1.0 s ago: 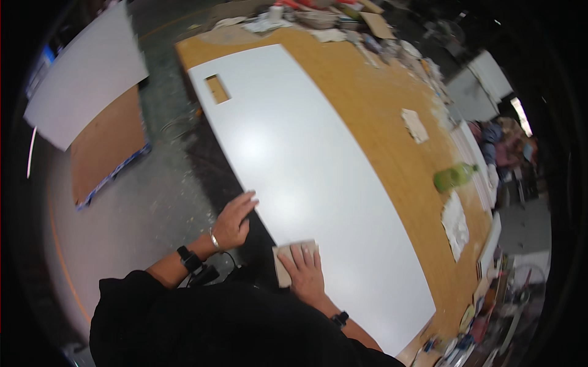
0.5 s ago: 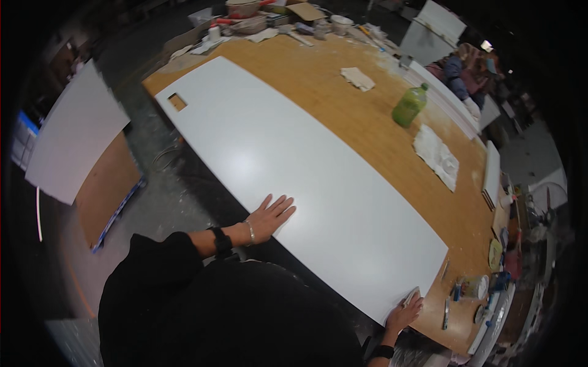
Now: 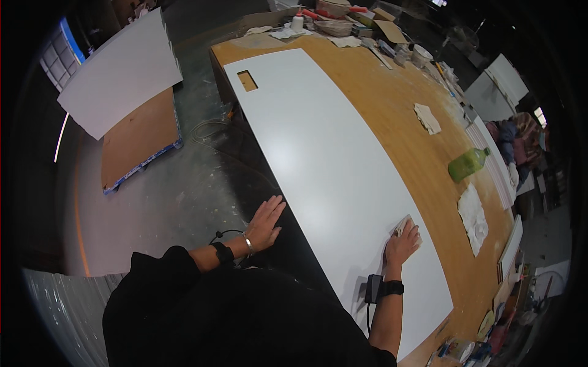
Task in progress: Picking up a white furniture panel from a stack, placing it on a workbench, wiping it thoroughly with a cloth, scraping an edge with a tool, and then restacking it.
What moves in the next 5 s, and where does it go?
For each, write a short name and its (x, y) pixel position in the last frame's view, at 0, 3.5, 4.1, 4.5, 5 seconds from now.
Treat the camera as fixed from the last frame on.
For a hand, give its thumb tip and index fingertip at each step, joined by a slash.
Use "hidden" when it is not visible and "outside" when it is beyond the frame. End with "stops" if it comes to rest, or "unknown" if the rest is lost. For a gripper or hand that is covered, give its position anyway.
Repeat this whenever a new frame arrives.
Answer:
white furniture panel: (340, 183) (361, 221) (368, 224) stops
beige wiping cloth: (404, 229) (403, 333) (431, 331) (443, 330) (443, 330)
blue-handled putty knife: (427, 365) (427, 365) (427, 365) (428, 360) (448, 341)
left hand: (277, 229)/(284, 205) (378, 138)/(374, 132) (416, 216)/(414, 199) (420, 218)/(416, 201) (425, 225)/(421, 208)
right hand: (395, 236)/(410, 219) (397, 334)/(399, 336) (426, 331)/(435, 325) (418, 361)/(429, 358) (448, 335)/(447, 333)

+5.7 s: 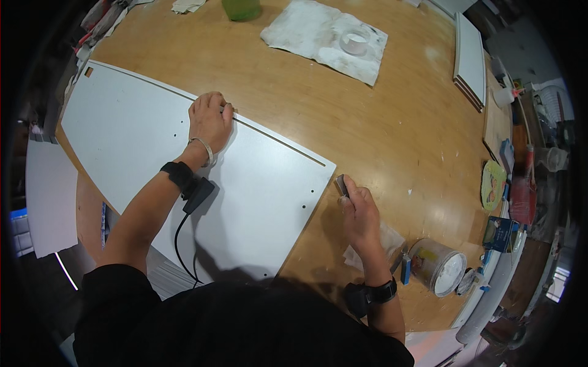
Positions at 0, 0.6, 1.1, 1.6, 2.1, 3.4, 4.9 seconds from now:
white furniture panel: (184, 170) (185, 169) (186, 169) (187, 168) (187, 168) (188, 168) (176, 159)
blue-handled putty knife: (347, 195) (346, 184) (346, 170) (354, 181) (345, 181) (339, 181) (397, 270)
right hand: (346, 199)/(347, 176) (347, 196)/(348, 174) (354, 181)/(350, 162) (355, 196)/(352, 173) (350, 194)/(347, 173) (351, 197)/(347, 176) (392, 271)/(398, 253)

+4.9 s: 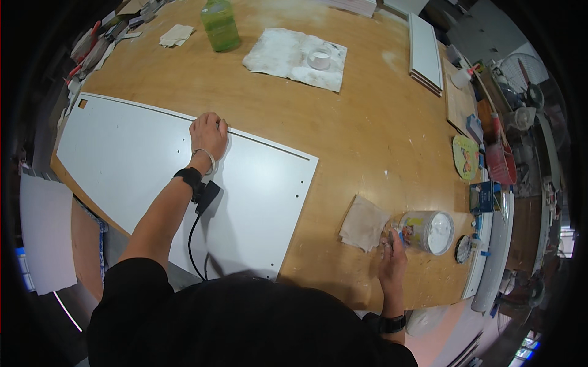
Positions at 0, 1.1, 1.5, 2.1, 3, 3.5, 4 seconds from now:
beige wiping cloth: (364, 224) (364, 224) (369, 215) (286, 182) (246, 233) stops
blue-handled putty knife: (390, 242) (400, 277) stops
thin metal blade: hidden hidden hidden (357, 217) (350, 212) (322, 170) (308, 168)
left hand: (224, 122)/(219, 120) (222, 180)/(212, 153) (196, 171)/(187, 150) (194, 174)/(185, 155) (187, 173)/(182, 155) unknown
right hand: (387, 246)/(389, 229) (376, 253)/(379, 242) (349, 216)/(370, 204) (287, 203)/(283, 184) (361, 221)/(362, 213) (339, 177)/(336, 171) (320, 170)/(317, 168)

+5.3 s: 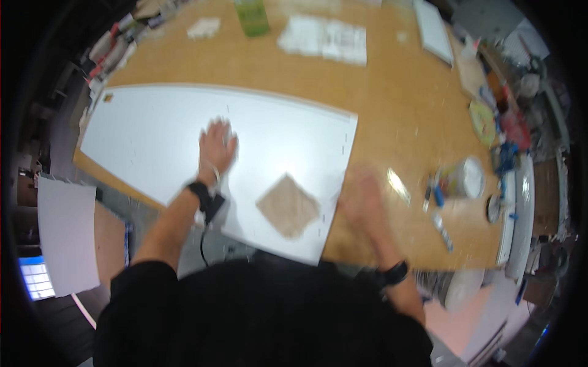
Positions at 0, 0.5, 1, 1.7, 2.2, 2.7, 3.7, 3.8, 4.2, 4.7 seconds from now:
beige wiping cloth: (288, 206) (345, 159) (293, 120) (263, 182) (362, 273) (354, 214) (171, 158) (170, 181) (284, 240) (349, 265)
left hand: (236, 138)/(229, 122) (250, 143)/(242, 128) (244, 145)/(241, 131) (232, 117)/(229, 90) (199, 93)/(196, 79) (196, 117)/(191, 103) (176, 100)/(181, 91) (169, 104)/(171, 93) (157, 111)/(155, 97) (152, 112)/(151, 101)
right hand: (346, 200)/(354, 175) (330, 166)/(349, 146) (273, 122)/(288, 102) (234, 181)/(259, 161) (335, 264)/(355, 264) (325, 198)/(353, 194) (152, 167)/(157, 146) (147, 187)/(150, 166) (251, 219)/(271, 218) (333, 263)/(347, 267)

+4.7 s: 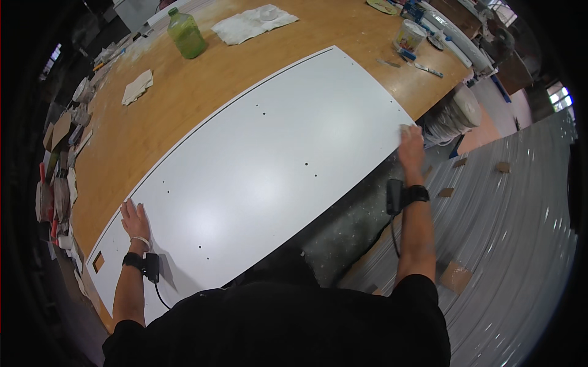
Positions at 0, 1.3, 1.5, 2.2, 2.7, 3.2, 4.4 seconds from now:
beige wiping cloth: (410, 136) (180, 145) (136, 188) (116, 329) (114, 312) (134, 289) (130, 324)
left hand: (141, 204)/(129, 197) (143, 292)/(131, 289) (142, 328)/(132, 336) (139, 334)/(139, 331) (119, 321)/(115, 316) (132, 300)/(120, 290) (130, 331)/(137, 320)
right hand: (407, 134)/(413, 131) (167, 159)/(166, 139) (129, 193)/(128, 181) (108, 326)/(111, 322) (113, 301)/(106, 291) (143, 284)/(130, 266) (129, 326)/(129, 318)

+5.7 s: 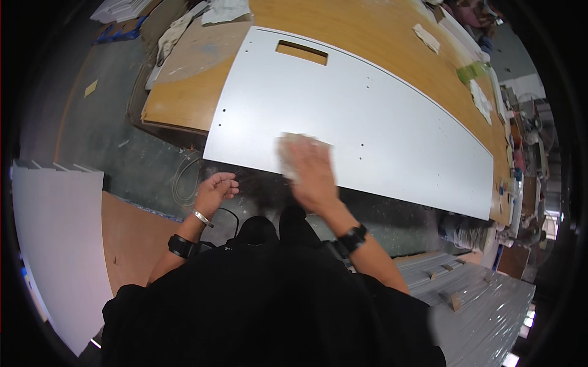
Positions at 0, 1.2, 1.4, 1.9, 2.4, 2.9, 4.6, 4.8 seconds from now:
white furniture panel: (386, 133) (401, 137) (400, 139) (410, 154) (385, 158) (384, 162) (82, 309) (74, 316)
beige wiping cloth: (301, 154) (447, 192) (431, 187) (479, 203) hidden hidden hidden hidden
left hand: (228, 180)/(233, 176) (378, 180)/(375, 185) (385, 189)/(381, 193) (389, 194)/(386, 193) (391, 211)/(388, 209) (369, 219)/(362, 219) outside outside
right hand: (292, 169)/(292, 141) (438, 189)/(450, 183) (421, 190)/(433, 176) (475, 203)/(482, 199) (482, 173)/(480, 177) (489, 169)/(491, 170) unknown

